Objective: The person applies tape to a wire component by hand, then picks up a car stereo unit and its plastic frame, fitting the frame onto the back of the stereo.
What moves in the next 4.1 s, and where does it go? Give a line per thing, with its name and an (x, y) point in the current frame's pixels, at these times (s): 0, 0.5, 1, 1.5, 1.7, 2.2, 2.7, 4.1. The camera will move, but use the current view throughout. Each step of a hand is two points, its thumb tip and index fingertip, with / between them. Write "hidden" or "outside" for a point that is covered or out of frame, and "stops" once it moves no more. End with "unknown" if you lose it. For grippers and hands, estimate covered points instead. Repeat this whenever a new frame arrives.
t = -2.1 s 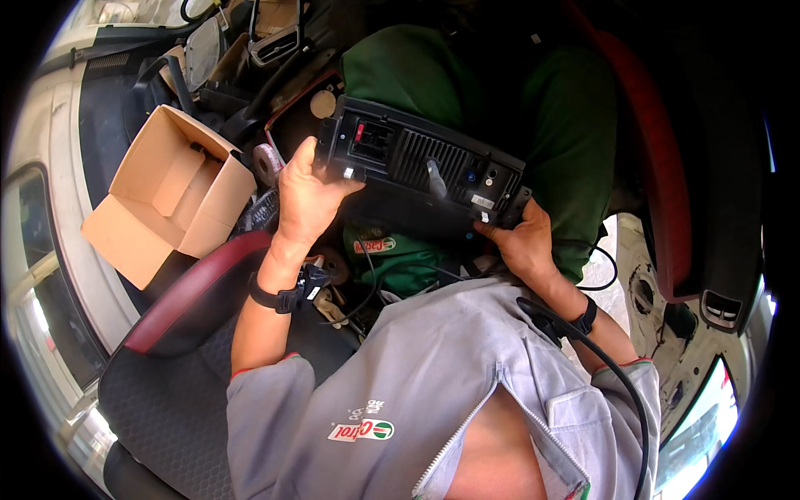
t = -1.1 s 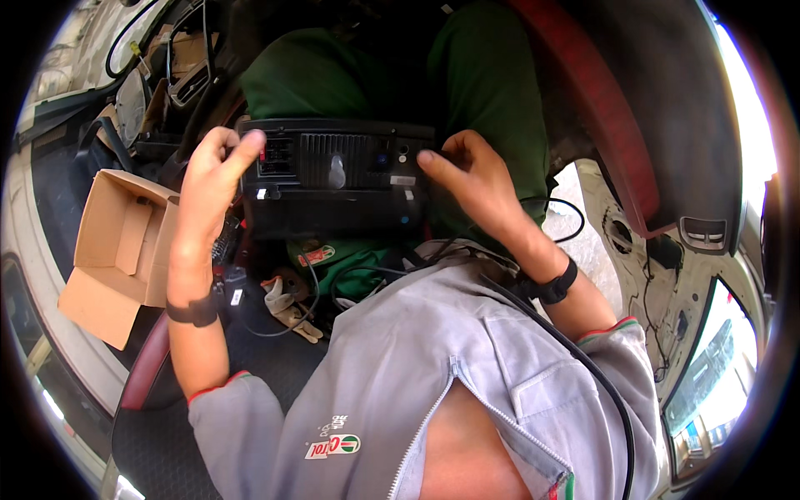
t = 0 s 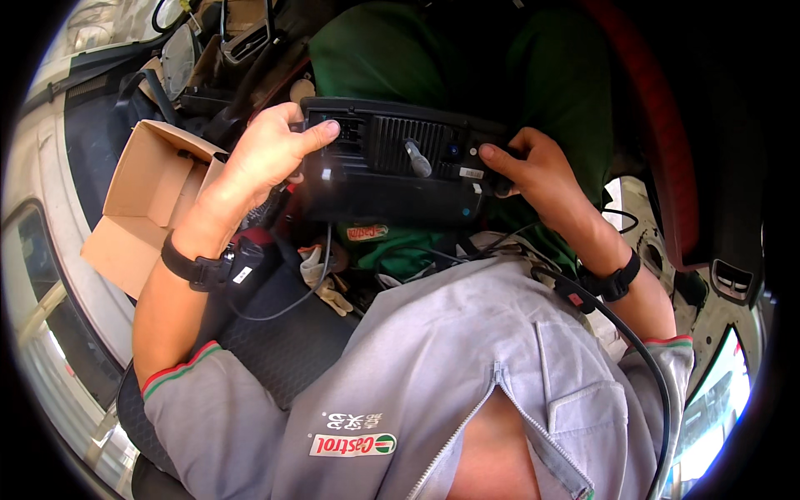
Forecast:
black car stereo unit: (398, 160) (401, 165) (402, 168) (402, 165) (402, 164) (417, 170) (429, 198) (460, 185)
black plastic stereo frame: (402, 145) (406, 148) (406, 152) (404, 156) (404, 153) (416, 144) (426, 165) (440, 161)
left hand: (336, 125)/(322, 132) (336, 126)/(316, 134) (330, 127)/(306, 136) (329, 191)/(322, 153) (332, 186)/(323, 154) (283, 126)/(283, 165) (312, 150)/(301, 179) (385, 203)/(399, 146)
right hand: (480, 147)/(507, 160) (477, 148)/(504, 160) (476, 150)/(499, 161) (481, 215)/(485, 175) (490, 204)/(496, 190) (522, 118)/(519, 161) (529, 122)/(538, 152) (415, 261)/(403, 224)

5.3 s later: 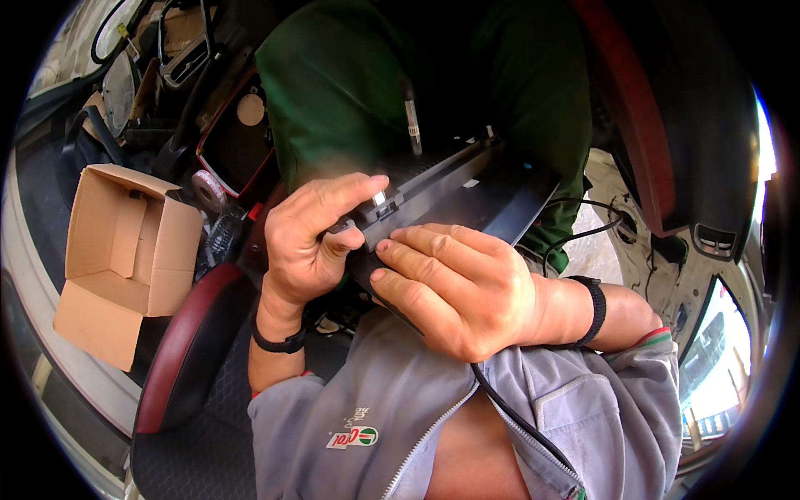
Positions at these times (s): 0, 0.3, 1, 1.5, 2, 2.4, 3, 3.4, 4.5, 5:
black car stereo unit: (450, 206) (425, 249) (417, 234) (418, 243) (410, 230) (421, 233) (401, 236) (407, 229) (421, 195) (424, 199)
black plastic stereo frame: (422, 194) (399, 221) (387, 223) (384, 229) (378, 217) (387, 218) (374, 214) (387, 200) (414, 182) (418, 185)
left hand: (376, 237)/(375, 181) (374, 264)/(362, 179) (389, 255)/(369, 197) (390, 257)/(370, 204) (371, 234)/(353, 187) (378, 237)/(355, 198) (388, 239)/(324, 173) (407, 231)/(308, 146) (336, 258)/(312, 218) (349, 245)/(332, 238)
right hand: (400, 295)/(393, 269) (448, 261)/(424, 217) (410, 191)/(410, 180) (416, 195)/(423, 190) (401, 246)/(377, 186) (404, 228)/(384, 190) (416, 230)/(388, 194) (429, 217)/(414, 178) (530, 172)/(535, 137) (488, 164)/(517, 157)

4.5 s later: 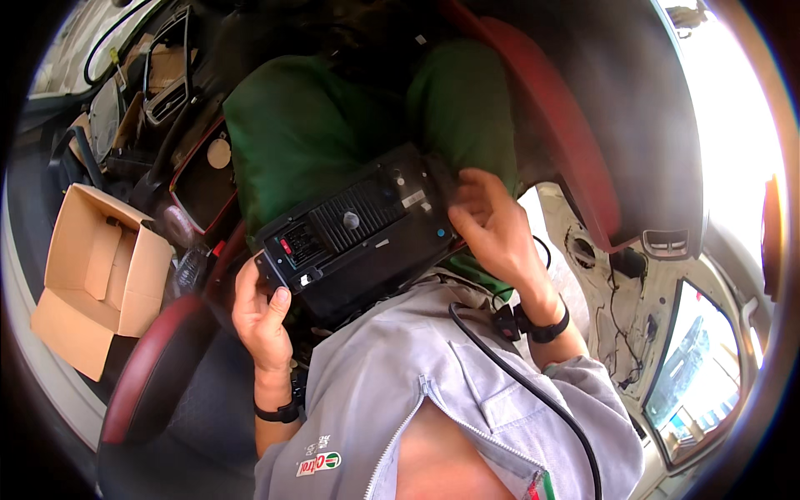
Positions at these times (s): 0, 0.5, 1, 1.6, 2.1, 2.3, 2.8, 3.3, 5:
black car stereo unit: (359, 234) (362, 237) (363, 235) (376, 238) (379, 244) (365, 233) stops
black plastic stereo frame: (352, 222) (355, 224) (361, 229) (377, 247) (379, 253) (379, 232) (367, 250) (307, 80) (317, 186)
left hand: (286, 287)/(267, 252) (297, 276)/(283, 270) (313, 290)/(284, 272) (328, 313)/(283, 289) (330, 311)/(289, 289) (326, 289)/(289, 271) (290, 328)/(262, 299) (146, 200)/(123, 88) (147, 224)/(197, 192)
right hand: (456, 210)/(464, 179) (417, 204)/(448, 197) (427, 235)/(444, 205) (444, 272)/(485, 240) (445, 268)/(482, 244) (443, 248)/(480, 227) (473, 241)/(486, 234) (514, 87)/(506, 117) (516, 143)/(470, 155)

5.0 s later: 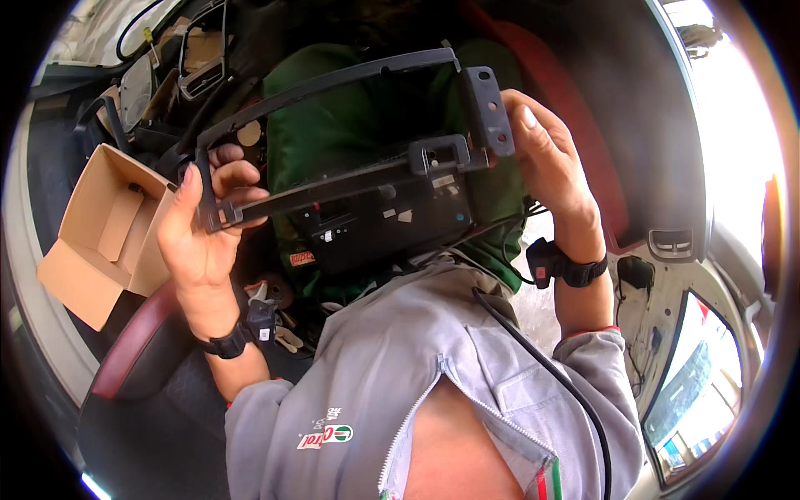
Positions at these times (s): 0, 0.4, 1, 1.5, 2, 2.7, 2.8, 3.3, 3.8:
black plastic stereo frame: (350, 137) (369, 202) outside outside outside outside outside (537, 14) outside
left hand: (183, 165)/(234, 145) (252, 227)/(287, 200) outside outside outside outside outside unknown
right hand: (522, 109)/(484, 124) (495, 164)/(486, 164) (543, 20)/(534, 28) outside/(545, 10) outside/(533, 30) (558, 31)/(557, 27) (577, 35)/(573, 31) (607, 13)/(589, 13) outside

